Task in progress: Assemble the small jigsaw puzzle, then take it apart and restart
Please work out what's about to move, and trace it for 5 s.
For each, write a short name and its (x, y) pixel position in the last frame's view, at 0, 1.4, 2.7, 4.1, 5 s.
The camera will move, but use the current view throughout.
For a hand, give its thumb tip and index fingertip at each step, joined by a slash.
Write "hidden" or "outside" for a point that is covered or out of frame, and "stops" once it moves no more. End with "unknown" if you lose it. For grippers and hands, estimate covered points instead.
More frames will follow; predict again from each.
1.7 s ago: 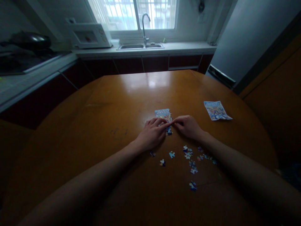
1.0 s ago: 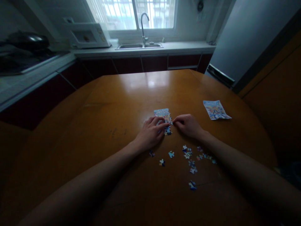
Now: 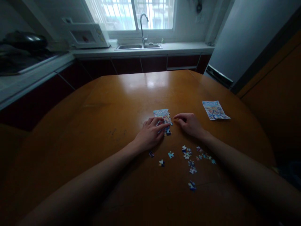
blue and white jigsaw piece: (192, 186) (192, 186) (192, 188) (168, 123) (170, 124)
left hand: (164, 131)/(170, 125) (163, 129)/(169, 126) (192, 191)/(190, 183) (165, 126)/(166, 124) (163, 130)/(169, 125)
right hand: (177, 120)/(173, 119) (175, 124)/(170, 125) (178, 119)/(174, 120) (174, 126)/(170, 124) (174, 126)/(172, 128)

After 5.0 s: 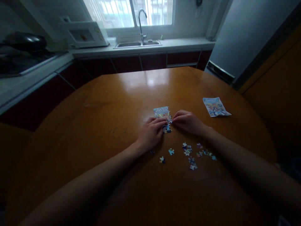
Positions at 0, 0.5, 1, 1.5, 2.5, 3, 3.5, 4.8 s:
left hand: (163, 127)/(169, 123) (163, 129)/(170, 124) (163, 129)/(170, 124) (164, 130)/(172, 125) (159, 124)/(165, 125) (162, 126)/(169, 124) (162, 128)/(171, 127) (177, 153)/(187, 148)

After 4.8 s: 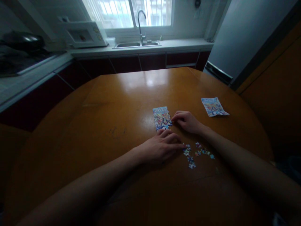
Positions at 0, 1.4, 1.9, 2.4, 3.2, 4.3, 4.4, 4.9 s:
navy and white jigsaw piece: (183, 146) (177, 147) (167, 123) (167, 124) (167, 124) (168, 125) stops
left hand: (176, 152)/(186, 148) (176, 147)/(175, 148) (164, 124)/(163, 125) (166, 125)/(165, 125) (166, 126)/(166, 124) (163, 128)/(168, 130) (163, 128)/(168, 129) (163, 130)/(171, 128)
right hand: (176, 120)/(172, 123) (177, 120)/(172, 123) (171, 126)/(170, 124) (169, 127)/(167, 126) (171, 125)/(170, 126) (174, 128)/(171, 130) (175, 127)/(170, 130) (177, 124)/(173, 130)

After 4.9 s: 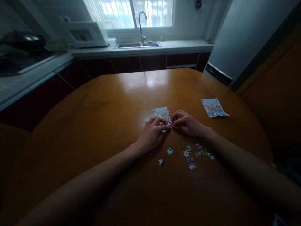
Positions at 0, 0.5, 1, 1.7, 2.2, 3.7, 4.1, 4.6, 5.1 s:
cream and dark blue jigsaw piece: (161, 162) (161, 162) (161, 162) (161, 162) (161, 162) (162, 162) (168, 138) (170, 128) (169, 128)
left hand: (163, 131)/(171, 128) (162, 130)/(171, 129) (161, 129)/(170, 129) (161, 129)/(170, 127) (162, 129)/(171, 129) (158, 124)/(163, 122) (161, 124)/(164, 122) (169, 131)/(169, 128) (168, 130)/(167, 127)
right hand: (177, 125)/(173, 130) (177, 125)/(173, 130) (177, 123)/(173, 128) (178, 124)/(173, 129) (178, 124)/(173, 129) (165, 164)/(162, 162) (168, 141)/(170, 140) (171, 129)/(171, 128) (173, 130)/(172, 131)

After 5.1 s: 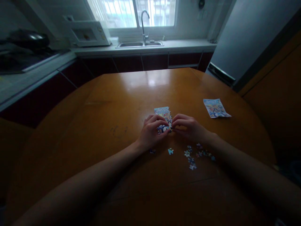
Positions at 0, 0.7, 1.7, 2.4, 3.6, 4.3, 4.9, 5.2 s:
left hand: (170, 129)/(168, 127) (169, 133)/(170, 133) (169, 133)/(170, 133) (165, 130)/(174, 131) (162, 130)/(173, 131) (162, 129)/(173, 130) (156, 126)/(165, 127) (157, 126)/(165, 126)
right hand: (174, 130)/(173, 131) (177, 131)/(176, 134) (176, 130)/(175, 135) (180, 127)/(174, 132) (178, 132)/(175, 137) (178, 133)/(174, 137) (174, 153)/(172, 153) (175, 151)/(173, 153)

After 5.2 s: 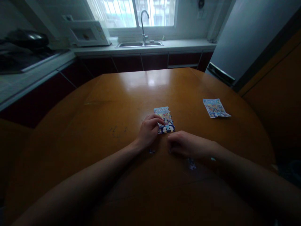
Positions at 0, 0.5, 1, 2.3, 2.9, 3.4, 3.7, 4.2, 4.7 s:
light blue jigsaw piece: (170, 151) (170, 126) (169, 126) (168, 126) (176, 115) (171, 106) (170, 107) stops
left hand: (156, 126)/(165, 126) (169, 128)/(168, 124) (169, 128)/(168, 125) (168, 128)/(167, 127) (165, 127)/(168, 122) stops
right hand: (174, 151)/(172, 153) (172, 125)/(172, 124) (170, 128)/(170, 125) (170, 127)/(168, 126) (177, 115)/(176, 114) (169, 107)/(171, 106) (170, 107)/(170, 107) (170, 109)/(172, 107) (172, 107)/(168, 109)

